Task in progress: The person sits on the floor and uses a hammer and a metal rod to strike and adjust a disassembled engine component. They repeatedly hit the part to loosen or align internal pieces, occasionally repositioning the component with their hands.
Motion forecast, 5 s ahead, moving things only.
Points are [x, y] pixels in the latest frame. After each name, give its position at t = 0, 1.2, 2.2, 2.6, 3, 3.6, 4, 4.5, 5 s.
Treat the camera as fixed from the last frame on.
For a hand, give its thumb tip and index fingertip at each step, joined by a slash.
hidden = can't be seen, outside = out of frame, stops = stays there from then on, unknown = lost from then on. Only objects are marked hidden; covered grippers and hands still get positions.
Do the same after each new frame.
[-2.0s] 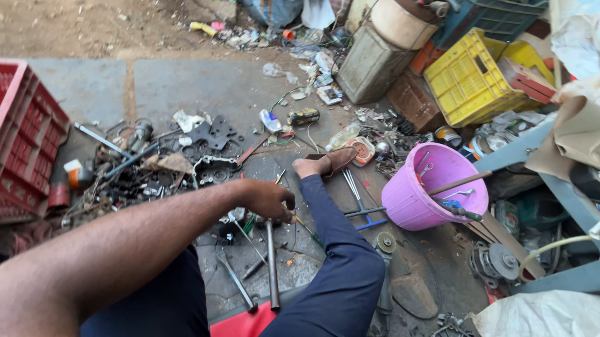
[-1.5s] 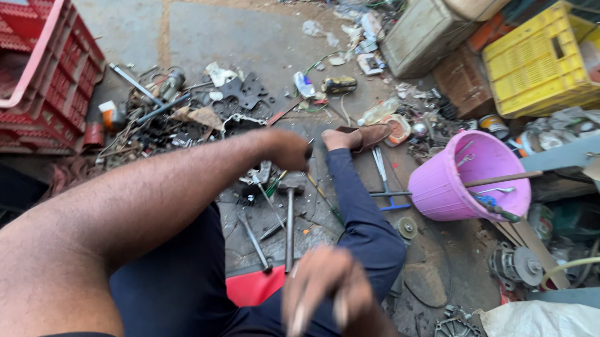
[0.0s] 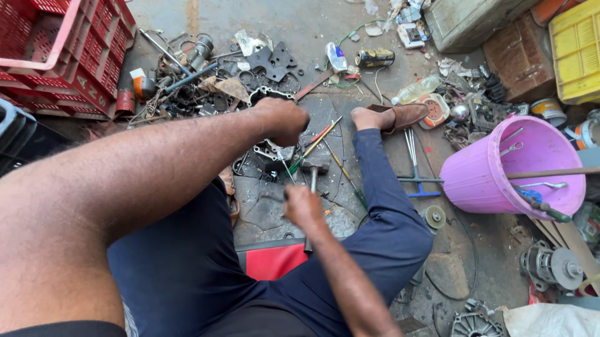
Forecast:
thick metal punch rod: [304, 122] [286, 103] [262, 84] [242, 76] [230, 45] [187, 35] [190, 39] [188, 38] [181, 31]
grey engine casing half: [272, 117] [272, 117] [270, 113] [252, 124] [267, 83] [276, 90] [268, 118] [256, 124] [256, 120]
left hand: [287, 135]/[291, 134] [296, 121]/[289, 115] [275, 106]/[274, 101] [258, 91]/[254, 88] [225, 26]/[225, 41] [172, 16]/[173, 33] [182, 19]/[180, 31] [189, 23]/[187, 26] [205, 30]/[201, 31]
right hand: [288, 200]/[289, 196] [302, 191]/[311, 183] [296, 171]/[295, 165] [283, 169]/[282, 168] [286, 160]/[280, 161] [304, 158]/[305, 154] [297, 167]/[298, 166] [299, 165]/[300, 163] [302, 160]/[304, 161]

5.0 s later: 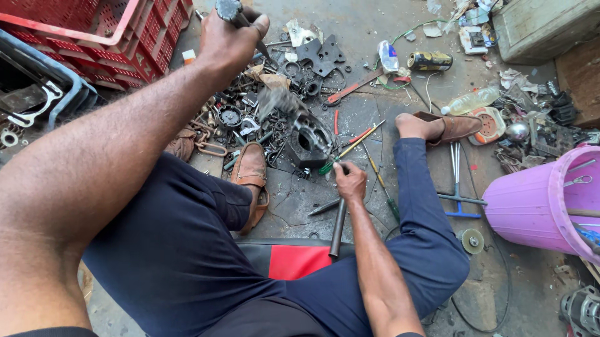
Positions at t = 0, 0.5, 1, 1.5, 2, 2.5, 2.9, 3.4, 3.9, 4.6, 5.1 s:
thick metal punch rod: [239, 21] [215, 14] [218, 20] [231, 26] [235, 27] [242, 33] [249, 30] [250, 33] [248, 31] [270, 60] [295, 102]
grey engine casing half: [295, 117] [288, 132] [297, 142] [298, 147] [298, 152] [300, 154] [290, 164] [291, 165] [292, 167] [292, 168] [292, 175]
left hand: [263, 21]/[259, 21] [239, 14]/[237, 14] [244, 24]/[243, 24] [255, 30]/[251, 29] [260, 34]/[257, 33] [266, 39]/[263, 38] [272, 40]/[268, 39] [273, 42]/[269, 40] [271, 41]/[267, 38] [288, 71]/[283, 69] [304, 116]/[301, 111]
right hand: [336, 164]/[338, 165] [351, 149]/[355, 150] [342, 157]/[349, 156] [281, 160]/[291, 158] [307, 171]/[308, 161] [313, 168]/[313, 162] [307, 179]/[306, 172] [312, 176]/[312, 170] [311, 176]/[312, 170] [310, 177]/[314, 173] [313, 178]/[317, 174]

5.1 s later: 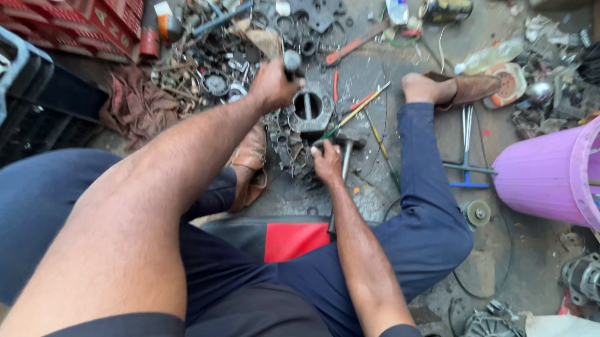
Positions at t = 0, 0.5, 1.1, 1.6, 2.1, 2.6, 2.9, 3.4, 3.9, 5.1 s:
thick metal punch rod: [292, 67] [288, 72] [289, 77] [290, 72] [286, 82] [287, 82] [284, 76] [286, 80] [277, 78] [288, 77]
left hand: [302, 83]/[298, 77] [302, 83]/[296, 75] [301, 82]/[295, 87] [295, 80]/[293, 77] [294, 90]/[291, 88] [292, 87]/[288, 88] [290, 83]/[287, 80] [291, 87]/[288, 86] [287, 81]/[281, 82] [296, 83]/[287, 82]
right hand: [313, 151]/[318, 146] [310, 152]/[314, 149] [309, 152]/[310, 150] [309, 154]/[311, 152] [308, 154]/[310, 153] [307, 155]/[310, 153] [307, 155]/[311, 152] [302, 156]/[307, 156] [319, 141]/[320, 143] [317, 149]/[321, 146]

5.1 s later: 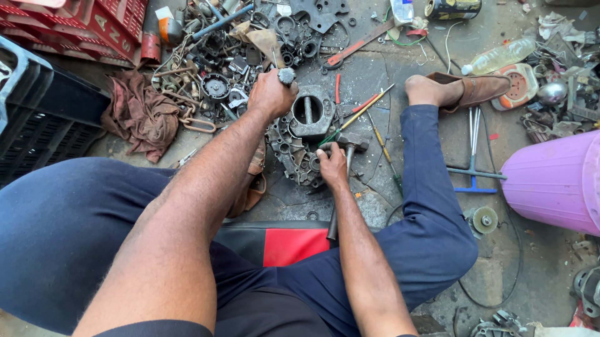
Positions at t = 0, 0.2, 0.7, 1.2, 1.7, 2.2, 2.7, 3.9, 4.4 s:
thick metal punch rod: [287, 81] [285, 82] [284, 85] [292, 88] [300, 88] [285, 88] [281, 88] [287, 96] [291, 101]
left hand: [295, 86]/[287, 85] [293, 88]/[286, 87] [293, 90]/[283, 88] [299, 95]/[291, 93] [301, 95]/[297, 90] [295, 93]/[288, 93] [292, 93]/[286, 94] [299, 103]/[290, 102] [298, 104]/[292, 107]
right hand: [319, 151]/[323, 148] [319, 150]/[324, 146] [321, 149]/[325, 147] [317, 155]/[320, 155] [316, 155]/[318, 155] [317, 155]/[319, 154] [317, 157]/[318, 155] [318, 163]/[322, 162] [310, 165]/[322, 160]

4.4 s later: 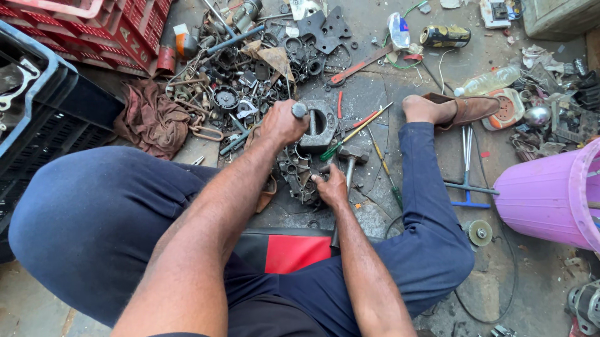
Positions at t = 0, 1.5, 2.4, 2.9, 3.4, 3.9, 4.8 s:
thick metal punch rod: [299, 113] [299, 100] [293, 105] [306, 101] [315, 97] [311, 101] [312, 109]
left hand: [306, 116]/[299, 119] [310, 106]/[298, 106] [304, 108]/[295, 108] [311, 108]/[306, 106] [320, 106]/[307, 102] [316, 110]/[308, 107] [318, 116]/[306, 111]
right hand: [313, 176]/[324, 172] [294, 199]/[317, 152] [291, 200]/[319, 155] stops

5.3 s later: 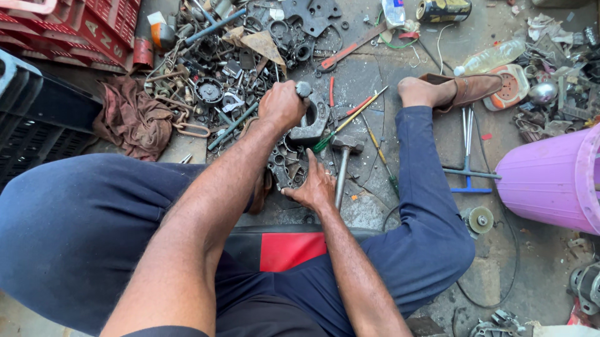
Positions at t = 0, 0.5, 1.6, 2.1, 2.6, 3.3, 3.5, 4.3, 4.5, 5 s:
steel-handled hammer: [341, 178] [341, 178] [351, 178] [366, 107] [314, 102] [323, 119] [357, 134] [303, 113] [334, 134] [366, 178]
thick metal punch rod: [303, 93] [298, 92] [298, 89] [298, 88] [295, 92] [297, 92] [298, 89] [303, 95] [304, 96] [276, 88]
left hand: [306, 100]/[294, 99] [303, 98]/[288, 97] [304, 98]/[289, 93] [305, 98]/[293, 99] [302, 98]/[295, 95] [303, 102]/[292, 98] [303, 97]/[290, 94] [301, 108]/[297, 102] [306, 110]/[297, 103] [294, 91]/[284, 95]
right hand: [283, 194]/[312, 149] [283, 192]/[311, 150] [343, 170]/[345, 173] [355, 140]/[381, 98] [323, 141]/[325, 92] [329, 155]/[342, 109] [334, 160]/[347, 144] [317, 120]/[325, 132] [346, 143]/[346, 158] [356, 172]/[359, 181]

